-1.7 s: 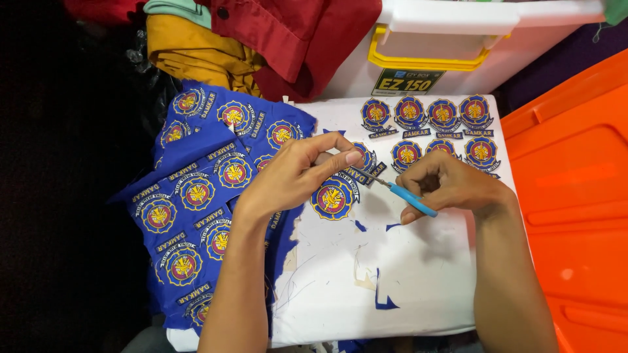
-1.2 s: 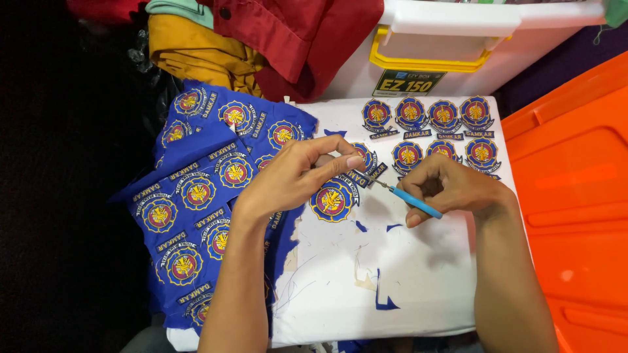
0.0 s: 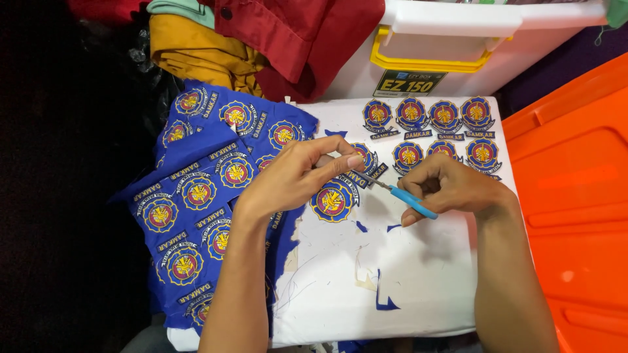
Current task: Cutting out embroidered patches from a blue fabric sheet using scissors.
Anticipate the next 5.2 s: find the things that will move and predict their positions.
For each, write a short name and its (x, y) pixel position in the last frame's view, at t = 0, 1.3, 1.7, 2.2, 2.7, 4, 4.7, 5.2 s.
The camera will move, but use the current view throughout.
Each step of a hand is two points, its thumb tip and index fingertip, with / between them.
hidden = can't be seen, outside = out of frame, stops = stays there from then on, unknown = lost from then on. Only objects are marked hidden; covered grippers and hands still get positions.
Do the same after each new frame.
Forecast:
blue-handled scissors: (396, 191) (394, 149) (399, 154) (392, 160) (394, 160) (395, 162) stops
embroidered DAMKAR patch: (335, 197) (356, 190) (368, 181) (364, 187) (369, 189) (367, 189) (365, 191) (372, 195)
left hand: (357, 163)/(359, 169) (361, 155)/(363, 158) (345, 220)/(327, 188) (355, 148)/(357, 153) (370, 191)/(367, 161) (357, 159)/(355, 163) (356, 173)/(355, 164) (368, 189)/(364, 168)
right hand: (398, 224)/(425, 213) (378, 175)/(408, 175) (384, 179)/(413, 178) (380, 185)/(410, 182) (381, 188)/(412, 184) (384, 190)/(414, 184) stops

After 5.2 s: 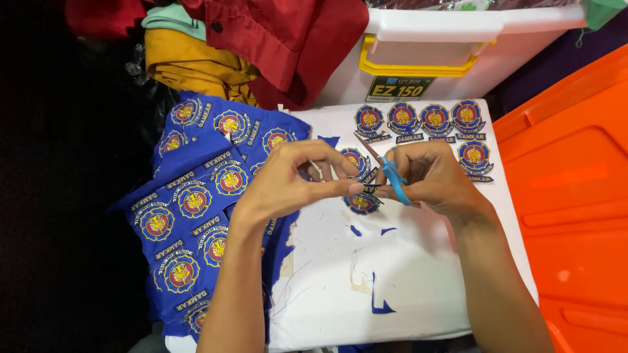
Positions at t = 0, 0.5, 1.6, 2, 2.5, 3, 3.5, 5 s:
blue-handled scissors: (387, 168) (391, 167) (382, 165) (383, 160) (381, 156) (381, 157) (397, 155) (403, 206)
embroidered DAMKAR patch: (362, 199) (365, 196) (358, 209) (358, 197) (356, 186) (352, 190) (350, 191) (336, 208)
left hand: (357, 193)/(353, 173) (358, 194)/(354, 162) (359, 183)/(361, 175) (359, 171)/(362, 168) (361, 158)/(363, 155) (354, 167)/(358, 163) (356, 186)/(357, 162) (348, 185)/(344, 191)
right hand: (376, 196)/(407, 189) (378, 191)/(409, 185) (370, 191)/(397, 185) (369, 186)/(395, 184) (368, 178)/(393, 178) (366, 180)/(393, 179) (382, 184)/(404, 183) (413, 238)/(445, 213)

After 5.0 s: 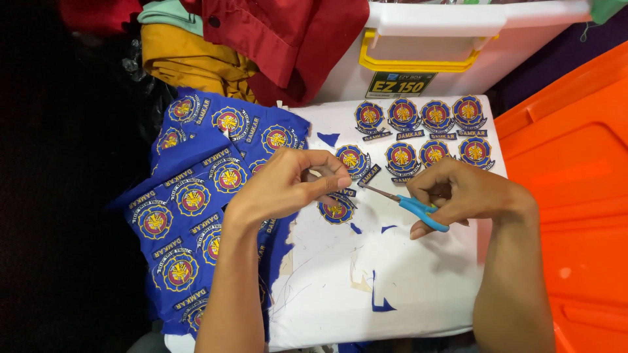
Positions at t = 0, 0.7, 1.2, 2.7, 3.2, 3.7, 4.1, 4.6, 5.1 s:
blue-handled scissors: (404, 203) (396, 214) (397, 212) (426, 115) (411, 122) (421, 119) (405, 126) (410, 125) (406, 130)
embroidered DAMKAR patch: (337, 206) (334, 220) (333, 218) (358, 153) stops
left hand: (348, 182)/(345, 189) (352, 193)/(347, 201) (351, 191)/(344, 200) (352, 171)/(345, 165) (346, 171)/(343, 162) (340, 164)/(343, 158) (352, 176)/(346, 156) (343, 161)/(342, 147) (337, 165)/(341, 147)
right hand: (414, 236)/(446, 210) (409, 248)/(439, 214) (410, 242)/(440, 215) (398, 134)/(416, 153) (386, 145)/(412, 159) (388, 140)/(412, 154) (380, 148)/(409, 158) (383, 151)/(413, 162) (382, 154)/(412, 164)

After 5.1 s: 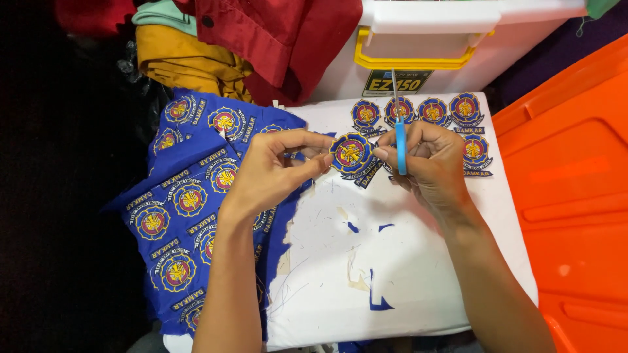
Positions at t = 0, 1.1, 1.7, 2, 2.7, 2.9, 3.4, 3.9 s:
blue-handled scissors: (400, 127) (385, 148) (393, 129) (397, 127) (386, 140) (382, 144) (406, 122) (367, 171)
embroidered DAMKAR patch: (352, 155) (344, 145) (351, 155) (356, 149) (358, 141) (358, 144) (358, 139) (327, 114)
left hand: (331, 164)/(335, 146) (332, 145)/(337, 143) (341, 154)/(347, 137) (342, 155)/(341, 133) (353, 150)/(352, 144) (351, 149)/(349, 145) (353, 157)/(350, 147) (325, 132)/(326, 128)
right hand: (377, 152)/(407, 162) (357, 158)/(393, 176) (372, 153)/(401, 162) (374, 147)/(400, 159) (367, 151)/(396, 170) (365, 153)/(391, 173) (379, 137)/(403, 157) (361, 202)/(379, 202)

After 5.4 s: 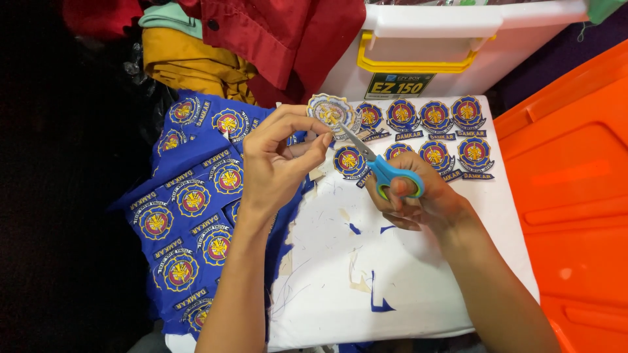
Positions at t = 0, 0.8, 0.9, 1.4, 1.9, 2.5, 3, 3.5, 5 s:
blue-handled scissors: (378, 166) (425, 115) (423, 116) (405, 126) (403, 131) (405, 125) (395, 135) (401, 124) (370, 165)
embroidered DAMKAR patch: (333, 117) (381, 130) (379, 132) (363, 148) (345, 124) (369, 128) (369, 128) (364, 131) (340, 115)
left hand: (328, 136)/(328, 129) (346, 183)/(350, 178) (352, 208)/(358, 211) (357, 162)/(352, 131) (337, 141)/(333, 121) (355, 153)/(355, 138) (358, 144)/(358, 142) (346, 146)/(347, 140) (326, 132)/(323, 126)
right hand: (399, 183)/(398, 210) (396, 133)/(426, 151) (393, 134)/(424, 149) (380, 149)/(408, 160) (380, 152)/(401, 148) (377, 142)/(406, 150) (369, 150)/(398, 155) (376, 144)/(401, 151) (377, 183)/(377, 204)

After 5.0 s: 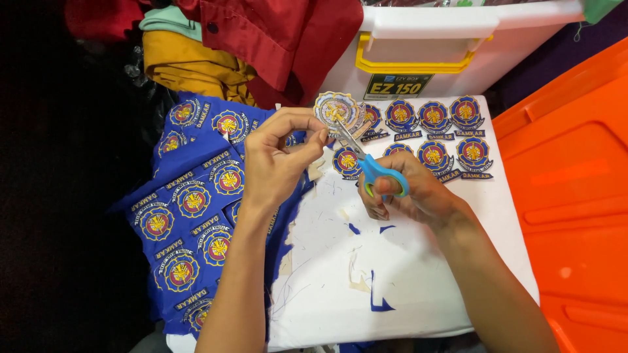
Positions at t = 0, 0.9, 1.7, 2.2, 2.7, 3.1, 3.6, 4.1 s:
blue-handled scissors: (368, 165) (417, 116) (402, 128) (398, 132) (391, 137) (394, 134) (362, 168) (361, 163)
embroidered DAMKAR patch: (339, 116) (382, 130) (369, 141) (373, 144) (367, 145) (351, 132) (344, 126) (343, 123)
left hand: (325, 133)/(322, 127) (341, 182)/(347, 178) (355, 158)/(347, 143) (357, 152)/(357, 144) (351, 148)/(351, 145) (330, 134)/(330, 134) (323, 130)/(323, 129) (322, 127)/(322, 127)
right hand: (375, 183)/(376, 203) (389, 134)/(416, 148) (375, 147)/(402, 156) (372, 149)/(400, 159) (367, 151)/(395, 164) (371, 160)/(393, 170) (357, 194)/(370, 209) (362, 180)/(369, 206)

